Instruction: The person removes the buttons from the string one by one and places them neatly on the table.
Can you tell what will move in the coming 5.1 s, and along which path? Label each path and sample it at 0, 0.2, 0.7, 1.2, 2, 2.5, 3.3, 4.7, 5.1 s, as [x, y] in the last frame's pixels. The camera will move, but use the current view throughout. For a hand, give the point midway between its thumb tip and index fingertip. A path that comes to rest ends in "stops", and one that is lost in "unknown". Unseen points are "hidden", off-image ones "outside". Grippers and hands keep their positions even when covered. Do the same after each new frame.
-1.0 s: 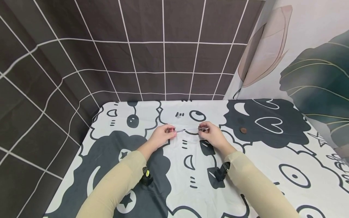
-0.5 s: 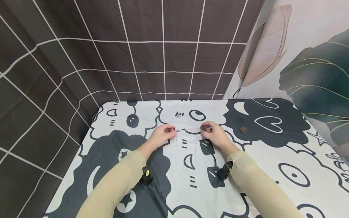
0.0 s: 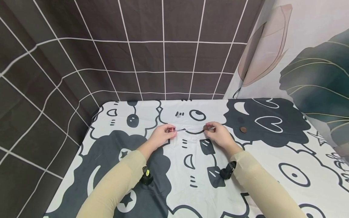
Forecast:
brown round button: [206, 128] [208, 128] [215, 128] [220, 128] [230, 128] [233, 128] [235, 129] hidden hidden
right hand: [208, 128] [210, 128] [217, 129] [222, 129] [233, 129] [237, 128] [238, 130] [232, 129] [225, 128]

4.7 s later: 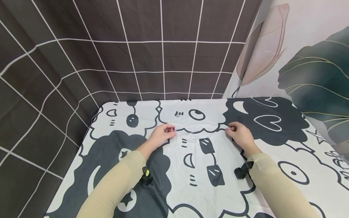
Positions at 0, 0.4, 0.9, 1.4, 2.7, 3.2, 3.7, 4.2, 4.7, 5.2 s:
right hand: [232, 128] [225, 128] [219, 128] [214, 128] [203, 130] [198, 131] [196, 131] [194, 130] [191, 131] [189, 132]

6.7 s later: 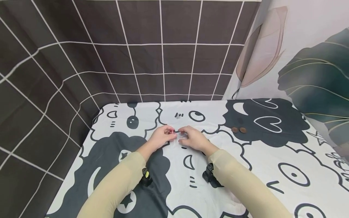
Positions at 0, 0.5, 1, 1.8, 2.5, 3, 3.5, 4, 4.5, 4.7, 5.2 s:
black round button: hidden hidden hidden [178, 133] [181, 133] [183, 133] [186, 133] [189, 132] [191, 132] [192, 132] [195, 131]
right hand: [181, 136] [178, 135] [177, 134] [179, 134] [182, 134] [184, 134] [187, 134] [190, 132] [192, 132] [194, 131] [197, 132]

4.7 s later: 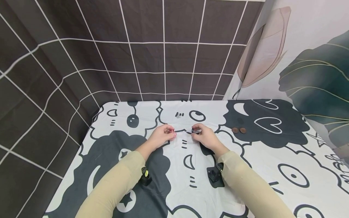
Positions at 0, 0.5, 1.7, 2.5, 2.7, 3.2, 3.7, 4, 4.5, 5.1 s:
black round button: [193, 131] [196, 131] [204, 130] [211, 129] [213, 129] [217, 128] [221, 128] [222, 128] stops
right hand: [194, 131] [198, 131] [206, 130] [212, 129] [215, 129] [220, 129] [224, 129] [226, 130] stops

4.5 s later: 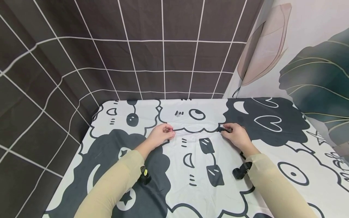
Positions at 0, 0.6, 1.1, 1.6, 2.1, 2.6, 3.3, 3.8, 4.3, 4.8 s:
right hand: [226, 130] [225, 131] [228, 130] [230, 130] [232, 130] [230, 130] [227, 128] [223, 129] [218, 129] [213, 130]

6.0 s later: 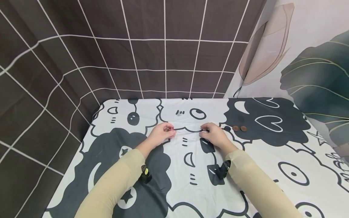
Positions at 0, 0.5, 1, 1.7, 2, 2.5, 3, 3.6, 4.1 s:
right hand: [203, 131] [200, 131] [196, 131] [190, 132] [188, 132] [183, 133] [181, 132] [177, 133] [178, 133]

